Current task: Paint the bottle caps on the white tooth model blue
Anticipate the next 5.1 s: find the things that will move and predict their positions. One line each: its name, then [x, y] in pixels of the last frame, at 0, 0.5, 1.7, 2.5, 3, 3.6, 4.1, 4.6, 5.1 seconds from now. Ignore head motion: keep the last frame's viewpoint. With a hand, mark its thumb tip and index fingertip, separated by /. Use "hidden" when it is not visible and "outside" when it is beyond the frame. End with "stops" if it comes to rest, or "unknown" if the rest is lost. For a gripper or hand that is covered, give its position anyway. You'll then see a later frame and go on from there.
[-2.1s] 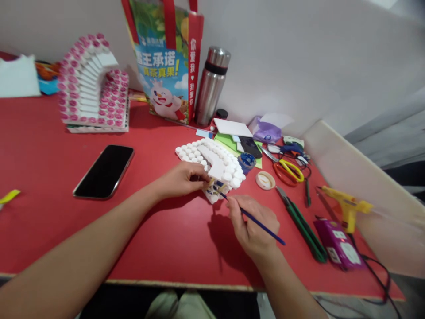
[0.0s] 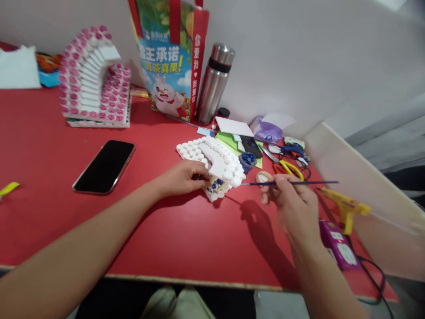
thin blue paintbrush: [290, 183] [272, 176] [269, 177] [270, 178] [273, 179] [275, 182] [274, 182] stops
right hand: [275, 176]/[271, 184] [253, 171]/[249, 179] [252, 172]/[248, 181] [253, 171]/[248, 181] [252, 174]/[250, 180] [252, 177]/[248, 183] stops

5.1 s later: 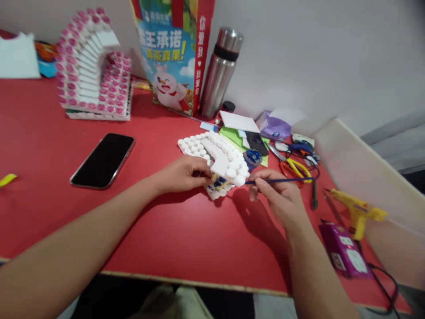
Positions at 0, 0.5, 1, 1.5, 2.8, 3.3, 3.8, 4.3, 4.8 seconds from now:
thin blue paintbrush: [278, 181] [277, 182] [279, 178] [276, 177] [292, 183] [265, 229] [251, 221] [257, 211] [268, 213]
right hand: [256, 178]/[252, 181] [257, 179]/[252, 181] [258, 176]/[254, 179] [257, 176]/[253, 179] [272, 178]/[269, 184] [240, 208]/[233, 205] [231, 204]/[224, 202] [237, 200]/[231, 200] [242, 201]/[236, 202]

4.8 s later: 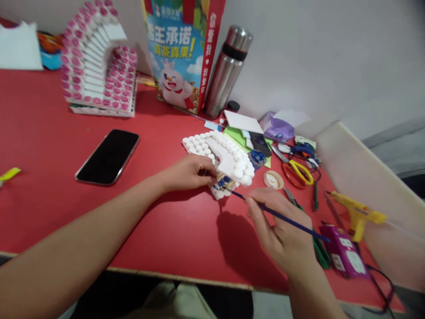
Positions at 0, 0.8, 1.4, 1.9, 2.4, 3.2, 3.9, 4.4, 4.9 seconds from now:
thin blue paintbrush: [276, 214] [251, 238] [259, 228] [259, 225] [272, 235] [260, 222] [262, 220] [261, 218] [316, 230]
right hand: [250, 201]/[244, 203] [236, 213]/[230, 206] [238, 208]/[231, 203] [238, 206]/[232, 203] [245, 210]/[240, 208] [239, 202]/[236, 203] [239, 201]/[235, 200] [240, 203]/[236, 204] [275, 207]/[267, 211]

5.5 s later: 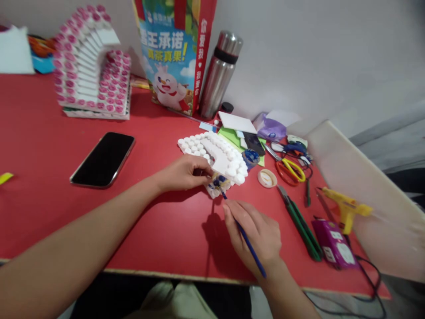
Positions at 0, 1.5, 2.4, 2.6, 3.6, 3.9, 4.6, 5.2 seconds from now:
thin blue paintbrush: [243, 233] [222, 229] [195, 216] [200, 217] [243, 219] [250, 223] [263, 208] [267, 207]
right hand: [227, 207]/[225, 204] [213, 203]/[216, 196] [199, 198]/[203, 205] [206, 198]/[207, 197] [224, 201]/[222, 195] [228, 203]/[223, 197] [239, 195]/[232, 195] [241, 195]/[231, 194]

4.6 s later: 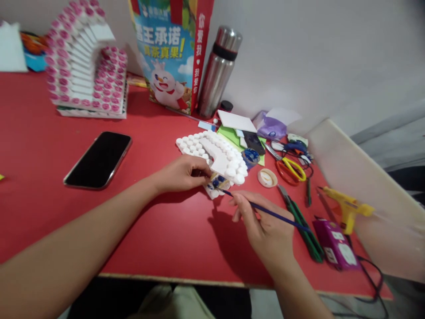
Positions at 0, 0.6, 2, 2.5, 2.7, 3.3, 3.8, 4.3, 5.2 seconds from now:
thin blue paintbrush: [263, 209] [267, 208] [251, 219] [338, 147] [292, 151] [294, 154] [306, 177] [280, 215] [264, 200]
right hand: [238, 196]/[231, 196] [240, 195]/[231, 195] [234, 208]/[226, 207] [313, 139]/[297, 153] [278, 146]/[269, 153] [281, 148]/[273, 154] [313, 162]/[304, 175] [251, 201]/[242, 200] [240, 192]/[233, 190]

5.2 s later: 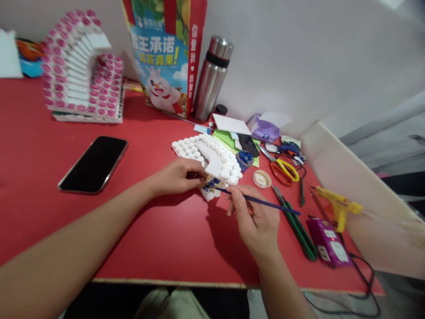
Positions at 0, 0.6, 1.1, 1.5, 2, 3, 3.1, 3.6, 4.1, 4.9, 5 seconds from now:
thin blue paintbrush: [256, 200] [258, 204] [257, 206] [257, 204] [253, 208] [253, 210] [259, 209] [265, 212] [252, 210] [253, 210] [256, 212]
right hand: [234, 193]/[227, 191] [236, 195]/[229, 198] [236, 197]/[229, 199] [237, 196]/[230, 200] [229, 199]/[222, 201] [234, 201]/[226, 203] [236, 200]/[228, 201] [238, 200]/[231, 198] [233, 202]/[226, 204] stops

